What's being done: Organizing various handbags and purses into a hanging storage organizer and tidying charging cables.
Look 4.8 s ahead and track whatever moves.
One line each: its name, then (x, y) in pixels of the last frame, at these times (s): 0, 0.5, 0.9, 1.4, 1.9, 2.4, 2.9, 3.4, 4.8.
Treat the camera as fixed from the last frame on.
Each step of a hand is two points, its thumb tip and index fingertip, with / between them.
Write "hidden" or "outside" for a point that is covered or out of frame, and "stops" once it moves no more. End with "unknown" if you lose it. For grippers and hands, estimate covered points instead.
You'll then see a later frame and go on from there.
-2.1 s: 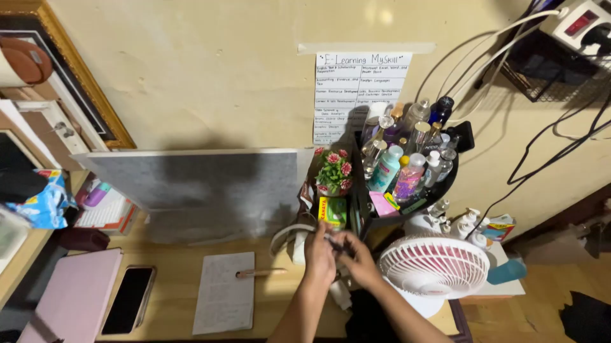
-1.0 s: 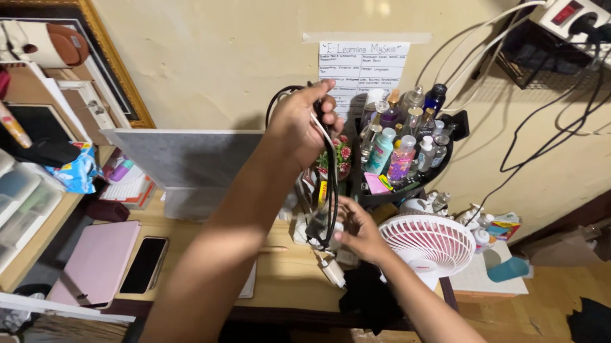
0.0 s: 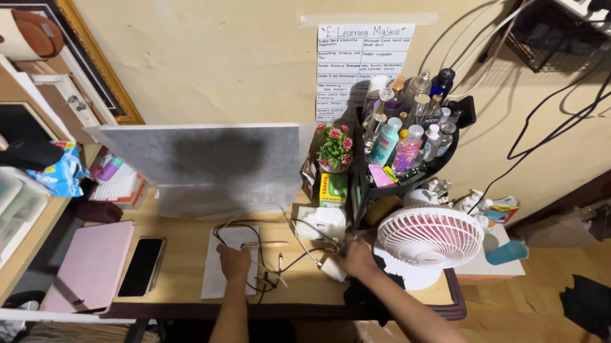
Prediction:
bundle of black and white charging cables with adapters: (286, 259) (279, 258) (282, 254) (285, 250) (302, 216) (317, 144) (402, 9) outside outside
left hand: (248, 244)/(224, 244) (331, 264)/(330, 262) (328, 248)/(337, 257) (297, 237)/(305, 238) (279, 177)/(285, 190) (323, 78)/(328, 95) outside outside outside
right hand: (332, 256)/(346, 238) (329, 278)/(346, 249) (328, 273)/(335, 244) (329, 273)/(334, 242) (326, 236)/(332, 207) (326, 127)/(322, 134) outside outside outside

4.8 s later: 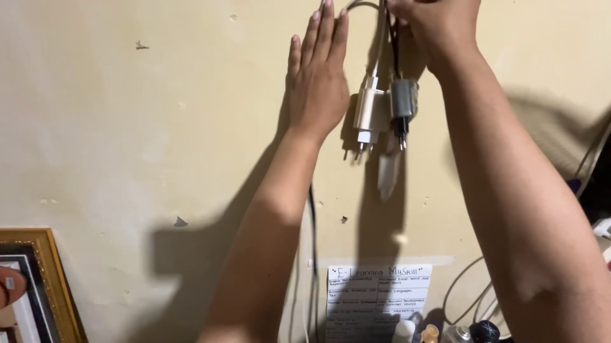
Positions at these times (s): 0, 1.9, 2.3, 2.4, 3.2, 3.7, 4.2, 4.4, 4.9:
bundle of black and white charging cables with adapters: (380, 100) (363, 137) (362, 134) (363, 133) (426, 155) (492, 252) outside outside outside
left hand: (332, 67)/(345, 8) (363, 154)/(351, 142) (349, 142)/(341, 143) (346, 132)/(340, 137) (416, 61)/(398, 68) (508, 80)/(491, 59) outside outside outside

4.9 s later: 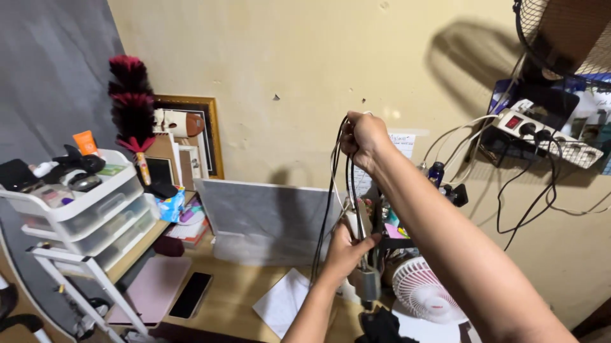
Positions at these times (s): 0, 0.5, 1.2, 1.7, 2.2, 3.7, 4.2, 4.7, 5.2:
bundle of black and white charging cables with adapters: (351, 205) (338, 237) (382, 270) (387, 283) (390, 260) (513, 288) outside outside outside
left hand: (379, 237)/(369, 217) (346, 226)/(348, 218) (378, 247)/(389, 254) (374, 226)/(389, 237) (427, 251)/(429, 263) (375, 225)/(382, 244) (528, 262)/(552, 279) (607, 270)/outside outside
right hand: (349, 114)/(350, 122) (347, 211)/(345, 212) (399, 249)/(399, 239) (430, 281)/(424, 278) (402, 308)/(408, 266) outside outside outside outside

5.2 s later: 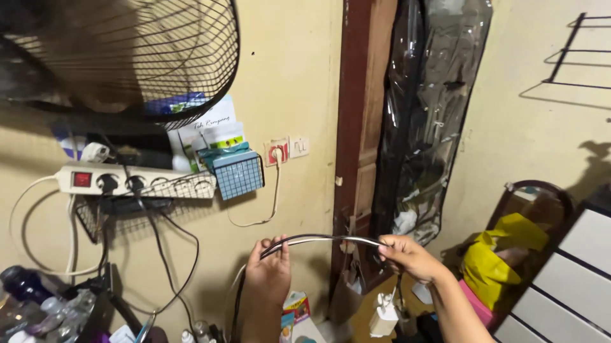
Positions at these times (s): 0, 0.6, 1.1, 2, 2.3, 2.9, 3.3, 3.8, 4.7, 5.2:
bundle of black and white charging cables with adapters: (329, 243) (330, 194) (313, 173) (252, 160) (244, 155) (262, 147) (265, 150) (286, 122) (225, 130) (208, 137)
left hand: (257, 245)/(264, 249) (315, 185)/(305, 181) (295, 168)/(300, 178) (229, 162)/(228, 164) (234, 150)/(233, 148) (223, 102)/(233, 117) (233, 106)/(243, 119) (288, 163)/(288, 165) (213, 138)/(196, 102) (202, 141)/(179, 124)
right hand: (379, 249)/(384, 260) (330, 173)/(332, 185) (318, 154)/(323, 164) (244, 136)/(245, 140) (239, 111)/(238, 116) (291, 179)/(287, 178) (289, 184)/(287, 186) (274, 88)/(273, 93) (203, 110)/(202, 114) (197, 127)/(199, 129)

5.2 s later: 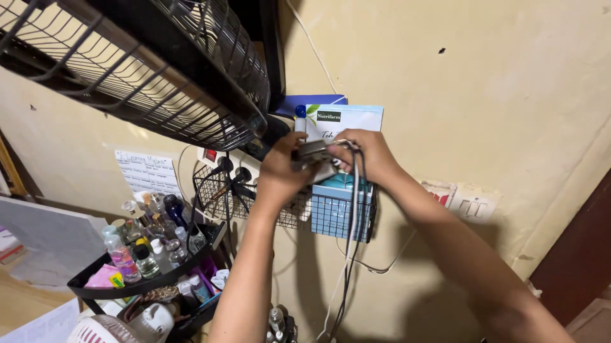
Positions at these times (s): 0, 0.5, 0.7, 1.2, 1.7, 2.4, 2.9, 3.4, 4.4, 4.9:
bundle of black and white charging cables with adapters: (334, 167) (311, 172) (308, 173) (315, 178) (317, 192) (322, 193) (320, 187) (337, 184) (367, 140) (372, 162)
left hand: (322, 170)/(306, 139) (301, 165)/(284, 132) (297, 158)/(271, 131) (295, 168)/(294, 159) (294, 173)/(290, 155) (306, 150)/(295, 160) (302, 146)/(292, 155) (314, 148)/(295, 153) (334, 134)/(338, 129) (352, 153)/(345, 145)
right hand: (328, 149)/(333, 150) (305, 145)/(311, 140) (312, 143)/(309, 133) (344, 188)/(341, 178) (320, 216)/(327, 199) (302, 240)/(311, 222) (316, 221)/(320, 223) (344, 178)/(362, 179) (367, 121)/(369, 119) (379, 164)/(376, 154)

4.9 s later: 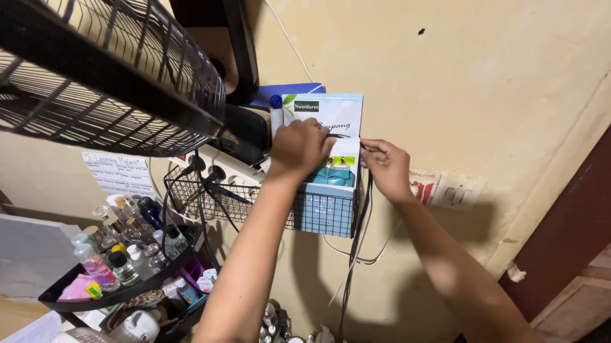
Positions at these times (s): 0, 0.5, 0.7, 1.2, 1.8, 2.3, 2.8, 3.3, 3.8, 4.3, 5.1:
bundle of black and white charging cables with adapters: (351, 152) (342, 171) (340, 172) (291, 162) (291, 162) hidden hidden hidden hidden hidden hidden
left hand: (333, 141)/(326, 133) (324, 147)/(322, 131) (325, 153)/(325, 137) (333, 176)/(334, 165) (461, 288)/(458, 257) outside unknown
right hand: (361, 151)/(358, 141) (363, 164)/(363, 150) (361, 169)/(361, 155) (364, 184)/(368, 169) (470, 282)/(502, 255) unknown

